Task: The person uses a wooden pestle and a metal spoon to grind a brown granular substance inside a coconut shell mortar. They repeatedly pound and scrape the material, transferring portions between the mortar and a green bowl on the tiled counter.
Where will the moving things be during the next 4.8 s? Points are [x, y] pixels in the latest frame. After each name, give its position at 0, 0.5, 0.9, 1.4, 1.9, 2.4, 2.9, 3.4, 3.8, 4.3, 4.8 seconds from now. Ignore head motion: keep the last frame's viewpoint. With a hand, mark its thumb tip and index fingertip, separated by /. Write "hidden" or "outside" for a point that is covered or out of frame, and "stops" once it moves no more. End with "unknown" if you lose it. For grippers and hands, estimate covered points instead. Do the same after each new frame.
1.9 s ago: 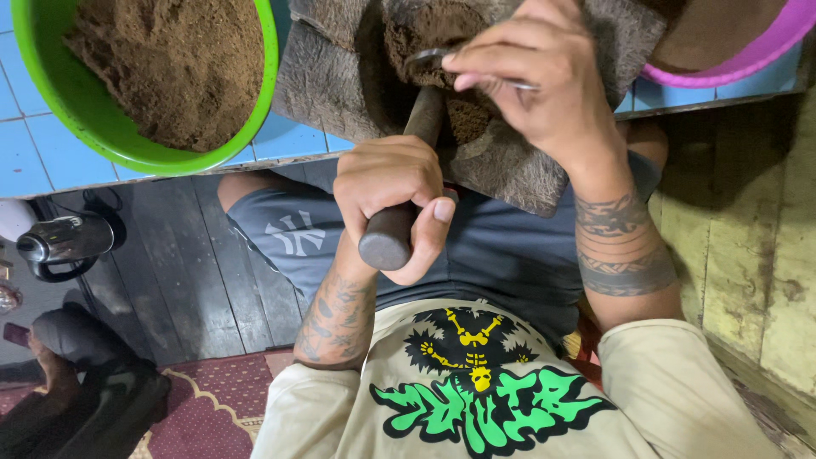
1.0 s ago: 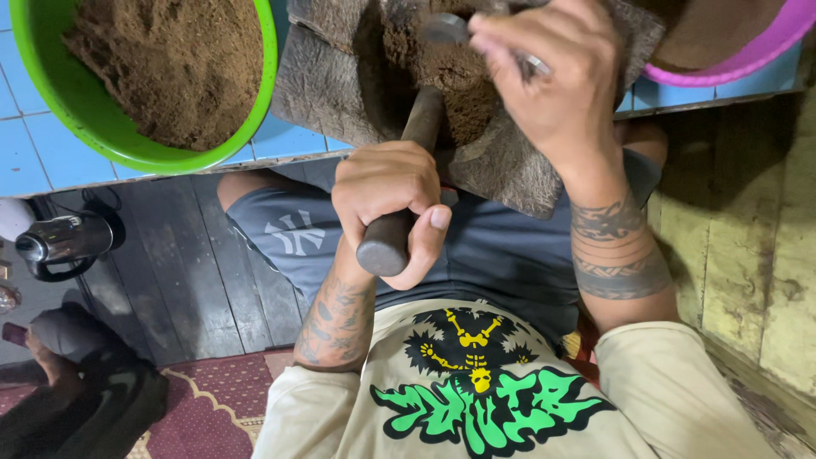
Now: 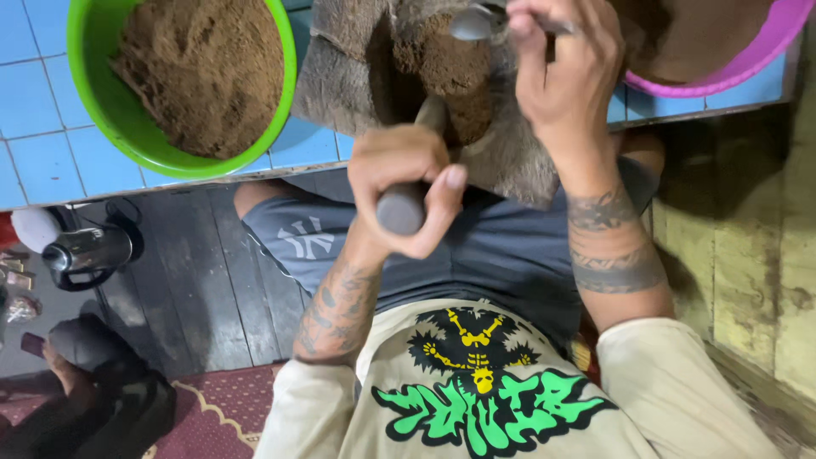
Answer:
wooden pestle: [420, 147] [446, 140] [436, 147] [416, 177] [407, 170] [400, 165] [408, 156] [401, 143] [422, 135] [427, 146] [429, 138]
metal spoon: [506, 23] [536, 28] [502, 61] [493, 64] [502, 58] [501, 58] [494, 65] [473, 55] [501, 45] [498, 45] [484, 58]
left hand: [460, 168]/[430, 204] [514, 179]/[470, 206] [493, 164]/[449, 195] [487, 210]/[438, 249] [479, 212]/[435, 252] [451, 187]/[417, 221] [469, 183]/[422, 219] [444, 147]/[410, 194] [484, 156]/[439, 179] [480, 213]/[437, 248] [489, 154]/[431, 203]
right hand: [523, 27]/[516, 17] [540, 20]/[498, 28] [501, 36]/[493, 63] [484, 44]/[493, 70] [482, 41]/[509, 74] [481, 42]/[504, 72] [473, 48]/[498, 72] [448, 63]/[450, 61] [516, 25]/[493, 34] [462, 39]/[468, 53] [477, 57]/[465, 63]

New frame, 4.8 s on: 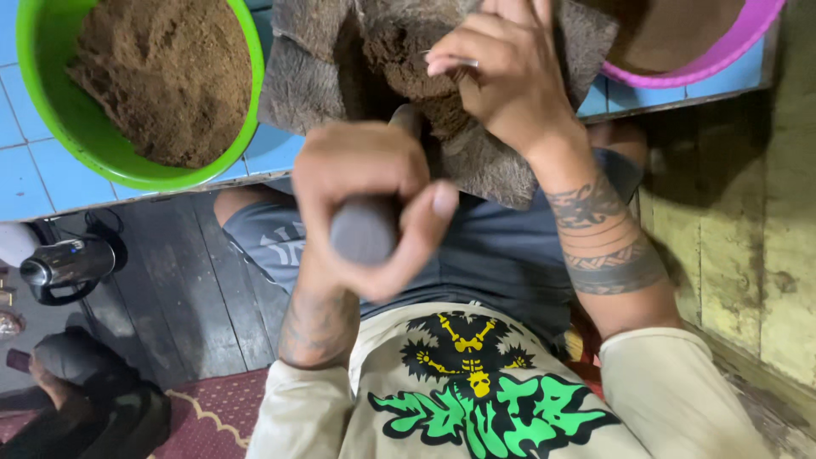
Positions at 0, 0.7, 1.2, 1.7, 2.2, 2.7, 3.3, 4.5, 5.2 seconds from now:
wooden pestle: [389, 166] [365, 215] [377, 193] [379, 165] [392, 150] [381, 155] [379, 155] [410, 159] [409, 205]
metal spoon: [456, 62] [469, 30] [465, 48] [467, 53] [431, 50] [456, 46] [459, 52] stops
left hand: [452, 183]/[397, 231] [440, 255]/[395, 283] [433, 222]/[390, 253] [420, 191]/[387, 236] [440, 164]/[406, 202] [425, 166]/[386, 202] [417, 163]/[383, 198] [458, 171]/[424, 215] [457, 252]/[403, 286]
right hand: [450, 62]/[437, 69] [465, 15]/[457, 25] [449, 41]/[461, 55] [441, 46]/[462, 63] [426, 72]/[418, 67] [452, 41]/[435, 47] [445, 48]/[429, 51] [440, 75]/[435, 68] [425, 56]/[456, 71]

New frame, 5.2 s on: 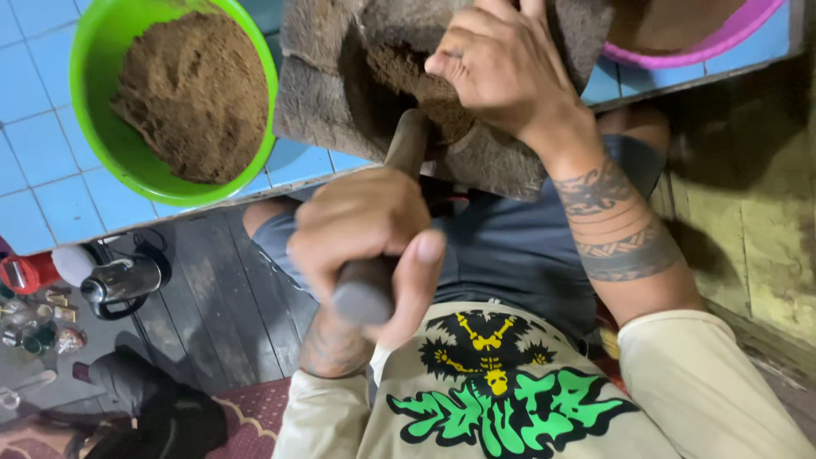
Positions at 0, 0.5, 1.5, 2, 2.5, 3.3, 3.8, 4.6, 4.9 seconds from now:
wooden pestle: [393, 191] [382, 173] [387, 151] [396, 178] [369, 182] [375, 150] [380, 158] [375, 198] [378, 161]
metal spoon: [451, 55] [460, 55] [469, 53] [471, 53] [475, 33] [420, 51] [439, 34] [467, 51] [452, 36]
left hand: [437, 231]/[396, 269] [417, 187]/[389, 234] [434, 168]/[412, 209] [441, 212]/[404, 255] [418, 204]/[375, 249] [388, 146]/[367, 187] [404, 159]/[387, 197] [407, 229]/[373, 275] [399, 151]/[379, 190]
right hand: [423, 58]/[454, 69] [429, 55]/[437, 64] [468, 34]/[478, 55] [462, 34]/[484, 55] [464, 12]/[483, 39] [434, 60]/[418, 59] [433, 35]/[436, 33] [459, 35]/[474, 68] [457, 44]/[442, 41]

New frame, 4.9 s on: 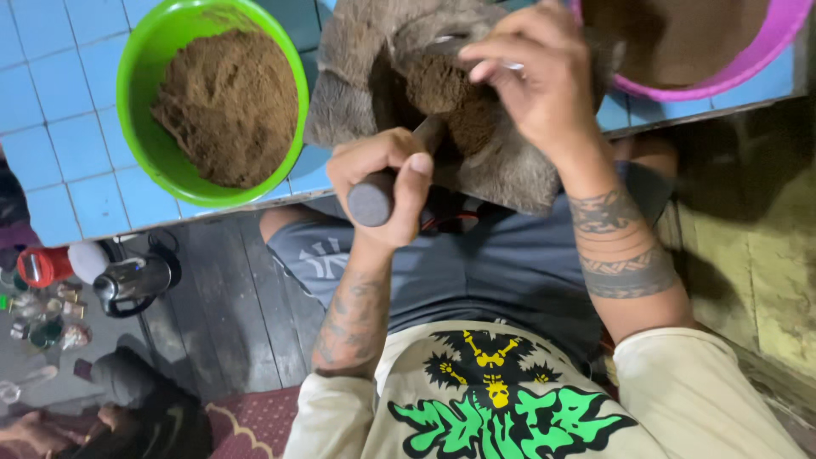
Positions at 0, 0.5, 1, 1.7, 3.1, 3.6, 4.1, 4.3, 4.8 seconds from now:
wooden pestle: [403, 161] [401, 156] [406, 171] [368, 148] [390, 172] [404, 177] [386, 174] [395, 152] [386, 170]
metal spoon: [472, 54] [462, 50] [477, 66] [456, 52] [462, 65] [477, 64] [452, 73] [462, 39] [468, 51]
left hand: [423, 152]/[401, 189] [433, 147]/[406, 181] [429, 176]/[403, 215] [387, 104]/[374, 159] [414, 185]/[373, 227] [446, 206]/[404, 245] [399, 192]/[364, 237] [431, 145]/[405, 189] [429, 186]/[391, 231]
right hand: [477, 61]/[462, 58] [477, 67]/[460, 52] [483, 59]/[482, 68] [467, 44]/[453, 52] [462, 65]/[461, 72] [468, 46]/[479, 57] [447, 71]/[454, 84] [467, 52]/[460, 44] [464, 54]/[458, 53]

